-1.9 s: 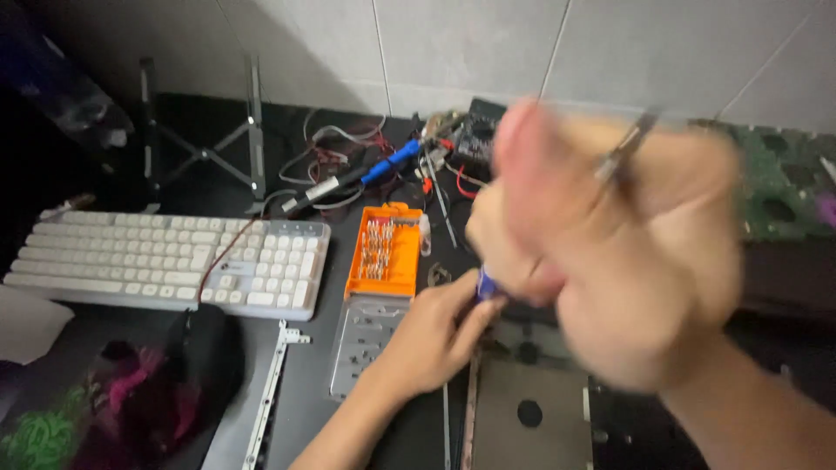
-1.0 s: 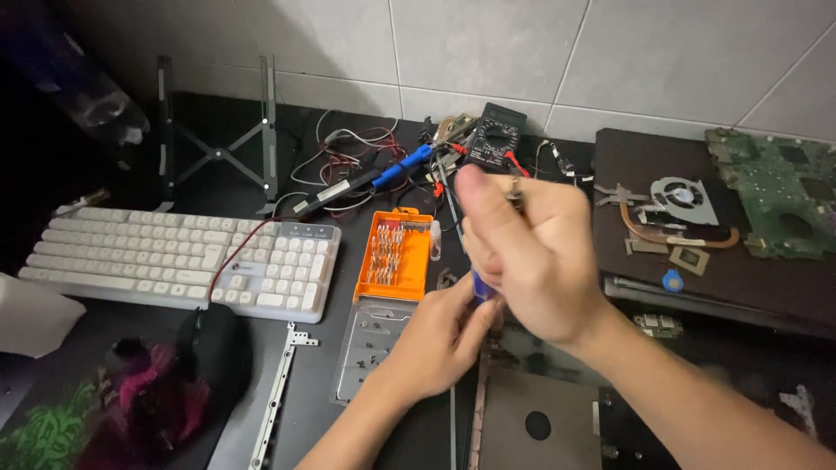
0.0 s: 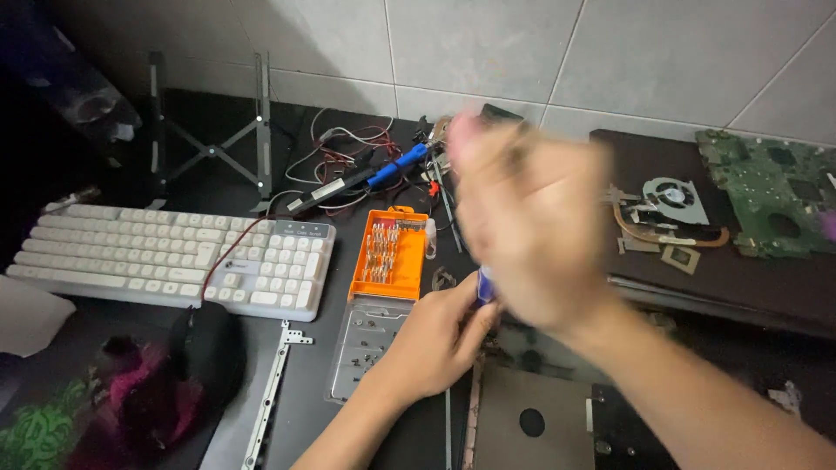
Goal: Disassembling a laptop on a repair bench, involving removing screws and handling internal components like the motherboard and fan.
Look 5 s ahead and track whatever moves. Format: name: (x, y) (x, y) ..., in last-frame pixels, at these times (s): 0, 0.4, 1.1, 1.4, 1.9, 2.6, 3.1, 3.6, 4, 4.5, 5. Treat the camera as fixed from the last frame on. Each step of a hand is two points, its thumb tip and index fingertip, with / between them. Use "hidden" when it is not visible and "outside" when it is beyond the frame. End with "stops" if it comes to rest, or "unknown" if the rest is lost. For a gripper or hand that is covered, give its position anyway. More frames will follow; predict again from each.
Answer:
orange-handled screwdriver: (513, 170) (498, 195) (527, 173) (564, 143) (474, 210) (472, 204) (508, 169) (579, 120) (539, 148) (517, 185) (561, 164)
left hand: (495, 305)/(486, 312) (500, 309)/(495, 317) (497, 309)/(485, 318) (500, 308)/(489, 317) (484, 314)/(474, 326) (489, 304)/(476, 321) (494, 302)/(488, 314) (500, 302)/(494, 317) (500, 307)/(495, 316) (499, 301)/(498, 308) (491, 311)/(472, 326)
right hand: (458, 136)/(487, 236) (464, 138)/(495, 232) (447, 159)/(481, 257) (477, 118)/(497, 244) (431, 169)/(474, 255) (429, 158)/(478, 237) (450, 129)/(489, 243) (501, 99)/(530, 229) (472, 118)/(504, 242) (482, 152)/(505, 241) (509, 130)/(533, 253)

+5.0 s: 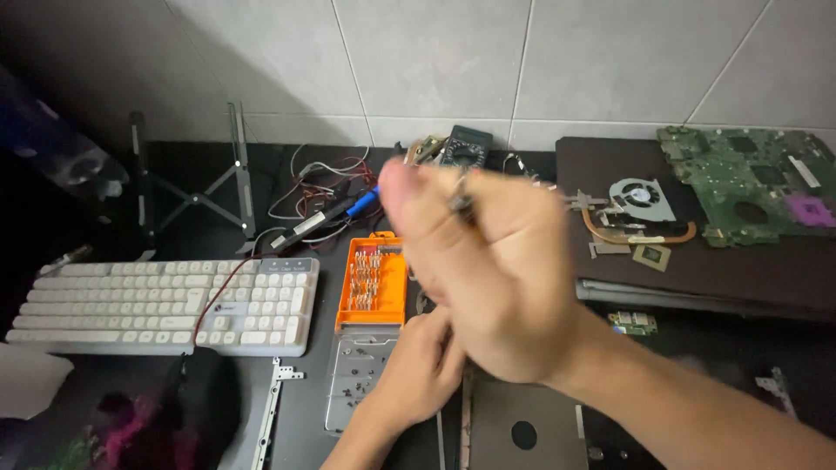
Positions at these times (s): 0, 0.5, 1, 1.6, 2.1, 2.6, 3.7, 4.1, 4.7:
orange-handled screwdriver: (464, 211) (531, 236) (501, 285) (515, 289) stops
blue-handled screwdriver: (454, 309) (460, 312) (432, 299) (500, 306) (507, 302) (517, 301) stops
small circuit board with blue tab: (632, 322) (632, 322) (632, 322) (632, 322) (632, 322) (632, 322) (612, 328) (597, 332) (725, 270)
left hand: (469, 331)/(451, 348) (475, 328)/(476, 338) (456, 309)/(466, 317) (505, 316)/(493, 302) (507, 310)/(503, 298) (526, 299)/(519, 285) (514, 339)/(516, 333) (514, 339)/(516, 333) (569, 454)/(547, 396)
right hand: (406, 191)/(453, 292) (487, 201)/(505, 284) (500, 305)/(498, 289) (554, 460)/(505, 436) unknown

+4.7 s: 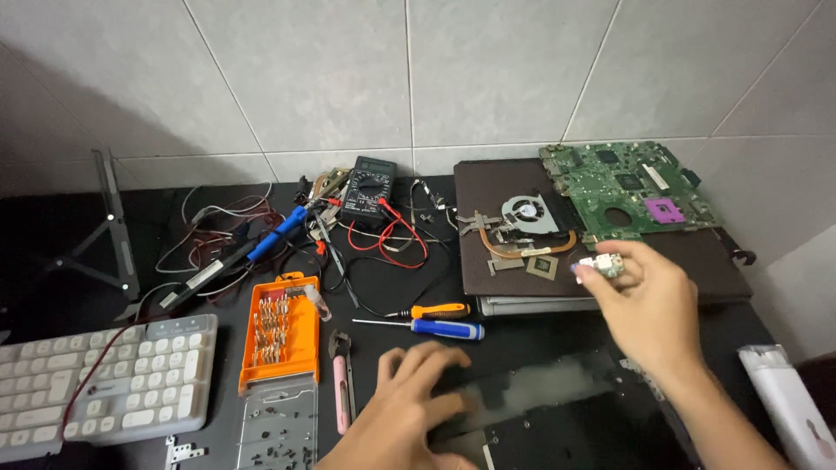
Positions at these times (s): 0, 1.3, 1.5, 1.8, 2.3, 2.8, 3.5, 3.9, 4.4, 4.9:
silver perforated hinge bracket: (176, 454) (176, 454) (176, 454) (176, 454) outside outside (373, 452) (359, 438) (357, 422) (359, 425)
left hand: outside/(463, 415) (369, 435)/(351, 440) (368, 452)/(345, 456) (366, 456)/(344, 454) outside outside outside/(423, 463) outside/(387, 447) (386, 458)/(385, 431) (384, 462)/(384, 431)
right hand: (578, 273)/(596, 254) (459, 433)/(449, 394) (429, 424)/(422, 390) (416, 406)/(408, 377) (453, 427)/(443, 402) (426, 454)/(406, 411) (410, 390)/(408, 399) (377, 384)/(373, 374) (400, 391)/(392, 375) (403, 393)/(394, 373)

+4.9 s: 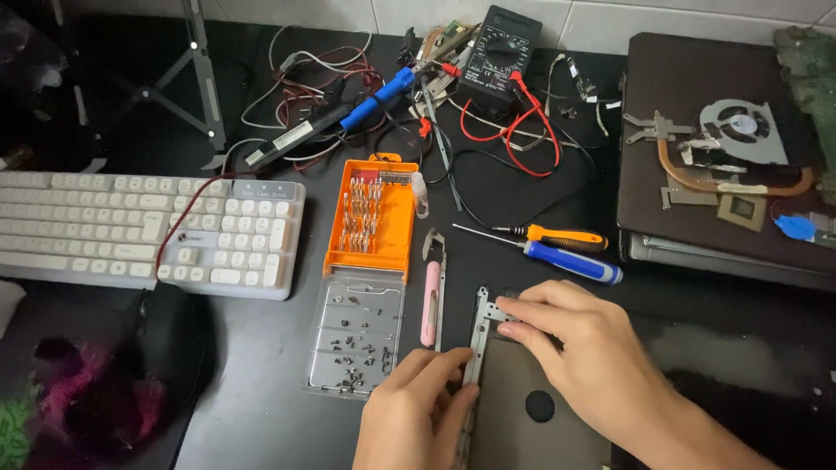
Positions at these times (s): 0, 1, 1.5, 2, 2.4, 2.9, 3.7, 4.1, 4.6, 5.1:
silver perforated hinge bracket: (473, 368) (475, 360) (477, 347) (477, 359) (477, 363) (486, 376) stops
thin metal rail with dark hinge: (440, 329) (440, 329) (440, 329) (440, 329) (440, 329) (440, 329) (440, 329) (440, 329) (469, 317) (498, 334)
left hand: (467, 391)/(472, 359) (475, 396)/(479, 358) (462, 393)/(469, 366) (478, 410)/(477, 374) (461, 406)/(472, 372) (465, 381)/(487, 376) (488, 371)/(492, 367) (492, 375)/(494, 370) (496, 383)/(494, 379) (490, 385)/(487, 384)
right hand: (506, 329)/(498, 303) (502, 332)/(490, 310) (535, 333)/(499, 314) (503, 341)/(496, 325) (501, 324)/(512, 268) (508, 323)/(522, 305) (493, 344)/(514, 338) (403, 250)/(431, 236) (476, 246)/(467, 245) (492, 325)/(489, 319)

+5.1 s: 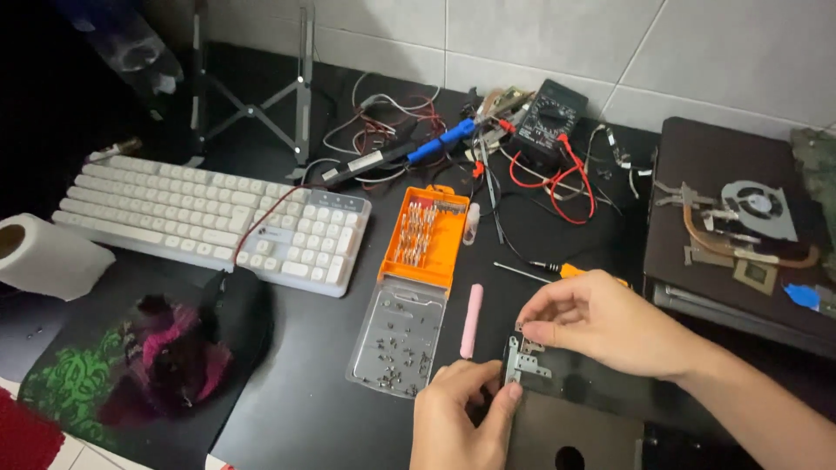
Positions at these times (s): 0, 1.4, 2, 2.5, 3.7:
silver perforated hinge bracket: (511, 376) (523, 389) (520, 389) (521, 390) (527, 394)
thin metal rail with dark hinge: (525, 347) (531, 367) (527, 368) (528, 368) (531, 374)
left hand: (515, 390)/(512, 389) (542, 372)/(558, 361) (534, 368)/(552, 364) (532, 365)/(548, 383) (541, 374)/(558, 350)
right hand: (521, 337)/(518, 333) (537, 356)/(524, 328) (531, 358)/(522, 330) (527, 355)/(523, 334) (534, 363)/(531, 340)

